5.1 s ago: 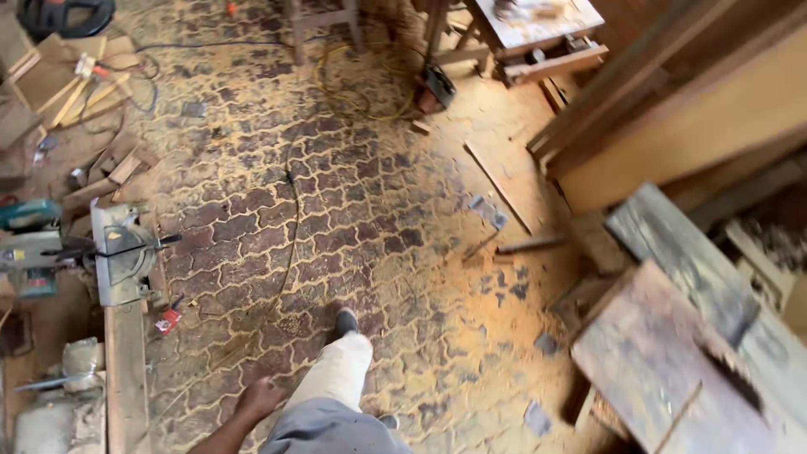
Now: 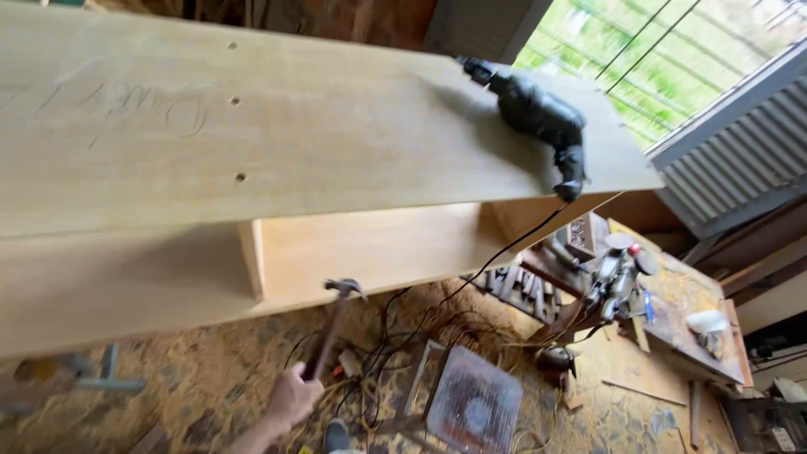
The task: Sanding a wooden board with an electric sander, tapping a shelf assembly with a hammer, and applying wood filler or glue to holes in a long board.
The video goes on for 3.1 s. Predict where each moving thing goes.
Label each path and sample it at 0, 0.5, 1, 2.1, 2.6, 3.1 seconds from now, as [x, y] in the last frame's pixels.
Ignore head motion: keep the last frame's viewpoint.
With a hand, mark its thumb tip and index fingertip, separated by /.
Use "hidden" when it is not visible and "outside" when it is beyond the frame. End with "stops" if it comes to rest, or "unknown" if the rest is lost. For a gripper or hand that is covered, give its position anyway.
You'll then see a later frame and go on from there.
claw hammer with dark handle: [330, 325] [315, 261] [312, 273] stops
left hand: [322, 386]/[318, 382] [319, 313]/[306, 315] [265, 417]/[243, 411] outside outside outside

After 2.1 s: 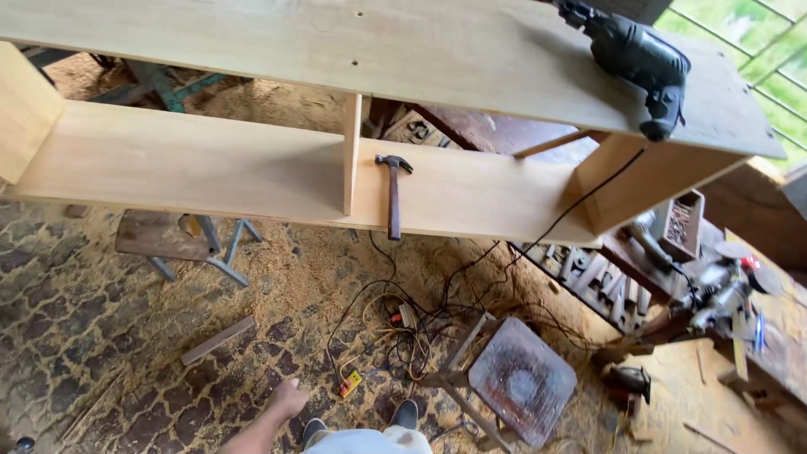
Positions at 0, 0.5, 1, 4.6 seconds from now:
corded electric drill with bit and black grip: [634, 57] [634, 57] [634, 57] [785, 155]
left hand: [301, 404]/[292, 385] [325, 428]/[326, 422] [304, 444]/[293, 435] [708, 218]/[706, 201]

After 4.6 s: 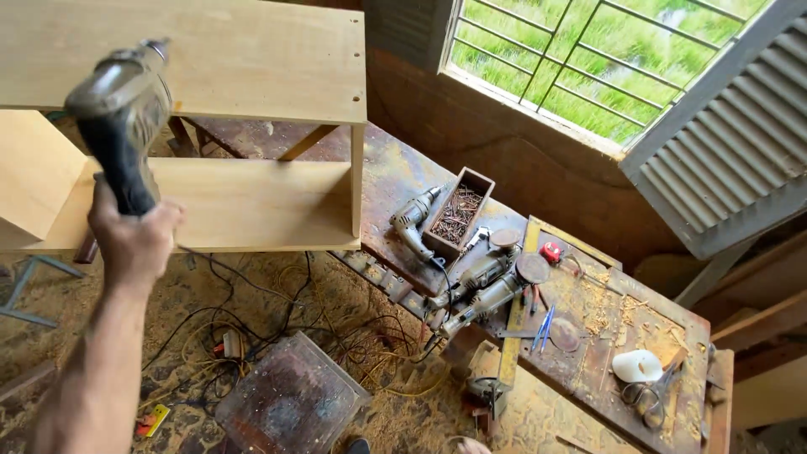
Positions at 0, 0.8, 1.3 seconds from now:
corded electric drill with bit and black grip: [124, 111] [548, 385] [583, 360]
left hand: [173, 204]/[152, 182] outside/[449, 453] outside
right hand: [458, 423]/[451, 417] [569, 358]/[560, 356] [567, 327]/[596, 332]

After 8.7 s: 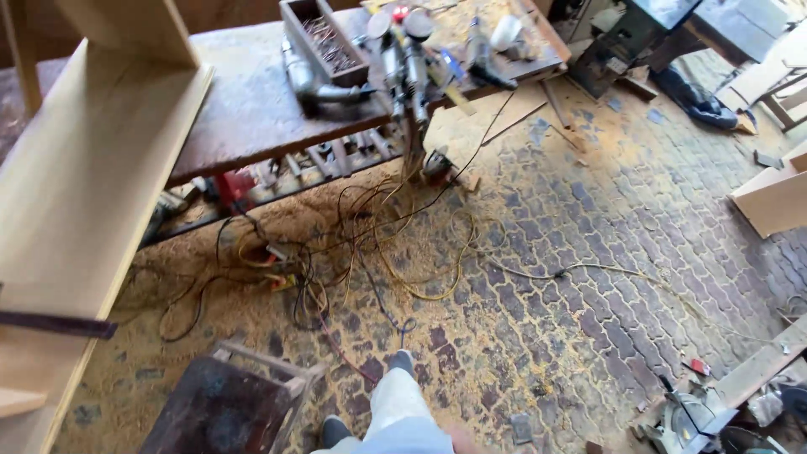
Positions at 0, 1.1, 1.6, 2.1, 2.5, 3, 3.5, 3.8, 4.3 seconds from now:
white plastic cup: [506, 33] [506, 33] [506, 33] [503, 33] [535, 73] [560, 69] [584, 84] [585, 94] [543, 91]
right hand: [447, 426]/[448, 425] [534, 201]/[532, 205] [511, 57]/[511, 50] [504, 41]/[502, 42] [553, 78]/[550, 76] [575, 74]/[572, 77] [603, 72]/[595, 67] [622, 56]/[617, 48] [510, 34]/[511, 41]

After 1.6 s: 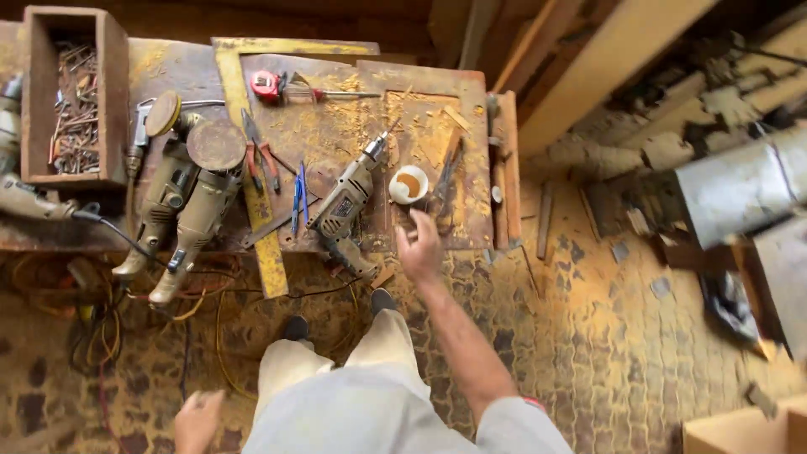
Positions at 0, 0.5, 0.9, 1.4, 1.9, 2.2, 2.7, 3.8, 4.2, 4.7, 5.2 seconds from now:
white plastic cup: [407, 185] [409, 188] [364, 319] [351, 380] [386, 416] [374, 436] [310, 394] [318, 345] [329, 375] [353, 425] [399, 229]
small white glue bottle: hidden hidden hidden hidden hidden hidden hidden [318, 349] [362, 313] [415, 270] [465, 229]
small thin nozzle tip: hidden hidden hidden hidden hidden hidden [343, 249] [377, 232] hidden hidden hidden
left hand: [230, 396]/[223, 399] [309, 428]/[302, 437] [393, 339]/[346, 309] [375, 397]/[364, 385] [391, 429]/[381, 426] [376, 453]/[365, 452] [313, 385]/[310, 391] [341, 365]/[304, 326] [350, 397]/[325, 346] [368, 446]/[357, 392] [413, 244]/[389, 218]
right hand: [399, 233]/[411, 218] [403, 202]/[403, 200] [378, 348]/[376, 342] [363, 407]/[358, 406] [405, 435]/[399, 416] outside [350, 244]/[351, 253] [379, 238]/[383, 231] [349, 392]/[346, 381] [364, 442]/[361, 433] [482, 229]/[479, 215]

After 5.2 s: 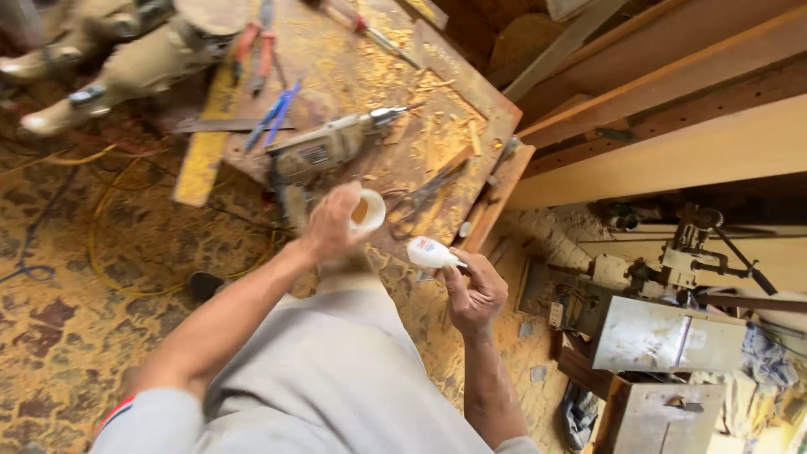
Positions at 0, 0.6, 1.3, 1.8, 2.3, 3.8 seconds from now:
white plastic cup: [364, 211] [413, 161] stops
small white glue bottle: [430, 253] [416, 240] [330, 296] [414, 285] [412, 280] [446, 278]
left hand: [369, 233]/[362, 193] [405, 255]/[397, 211] [340, 291]/[324, 275] [427, 301]/[414, 288] [421, 296]/[418, 279] [446, 289]/[436, 278]
right hand: [446, 264]/[451, 248] [427, 243]/[430, 231] [344, 207]/[353, 206] [458, 256]/[452, 253] [458, 255]/[452, 252] [439, 282]/[441, 273]

